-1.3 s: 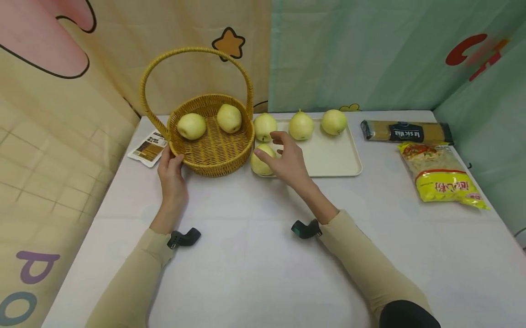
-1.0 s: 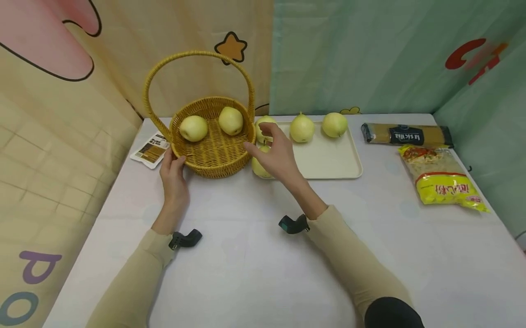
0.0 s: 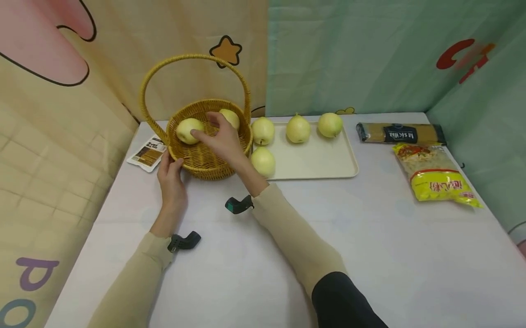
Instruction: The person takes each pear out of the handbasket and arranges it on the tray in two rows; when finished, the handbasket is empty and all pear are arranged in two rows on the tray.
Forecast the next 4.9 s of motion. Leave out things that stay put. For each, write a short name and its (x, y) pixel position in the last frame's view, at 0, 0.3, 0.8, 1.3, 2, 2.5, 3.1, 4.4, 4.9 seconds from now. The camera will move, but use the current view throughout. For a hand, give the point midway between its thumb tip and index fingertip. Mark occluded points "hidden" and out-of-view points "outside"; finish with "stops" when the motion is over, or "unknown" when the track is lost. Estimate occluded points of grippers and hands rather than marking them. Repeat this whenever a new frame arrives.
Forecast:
pale yellow-green pear: (189, 131) (189, 131) (189, 130) (187, 134) (187, 139) (186, 137) (199, 133) (268, 142) (293, 150)
right hand: (198, 121) (191, 119) (185, 121) (182, 127) (182, 135) (182, 132) (194, 130) (264, 139) (290, 148)

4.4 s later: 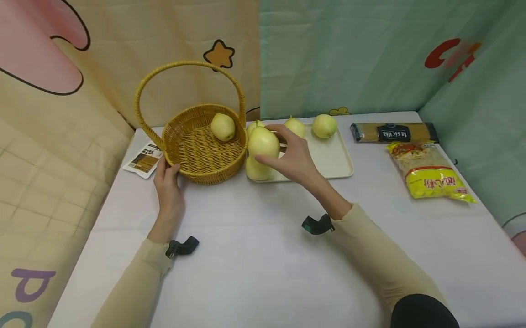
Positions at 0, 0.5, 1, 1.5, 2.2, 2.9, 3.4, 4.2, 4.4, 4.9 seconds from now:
pale yellow-green pear: (263, 145) (288, 152) (292, 161) (295, 163) (294, 163) (298, 163) stops
right hand: (258, 142) (285, 150) (288, 157) (291, 157) (287, 154) (293, 153) (289, 140) (233, 122) (226, 119) (212, 118)

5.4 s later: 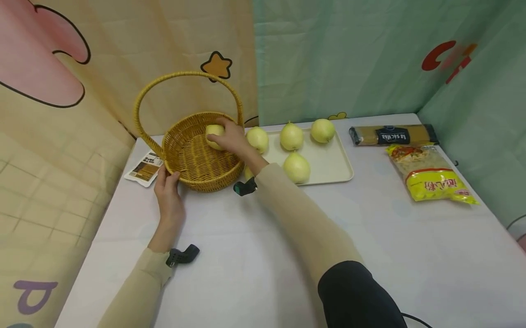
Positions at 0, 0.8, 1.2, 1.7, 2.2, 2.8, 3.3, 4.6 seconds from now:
pale yellow-green pear: (216, 137) (210, 141) (209, 137) (246, 144) (317, 154) (330, 163) (333, 163) (337, 164)
right hand: (209, 127) (205, 137) (205, 133) (242, 138) (316, 147) (330, 154) (334, 154) (332, 150)

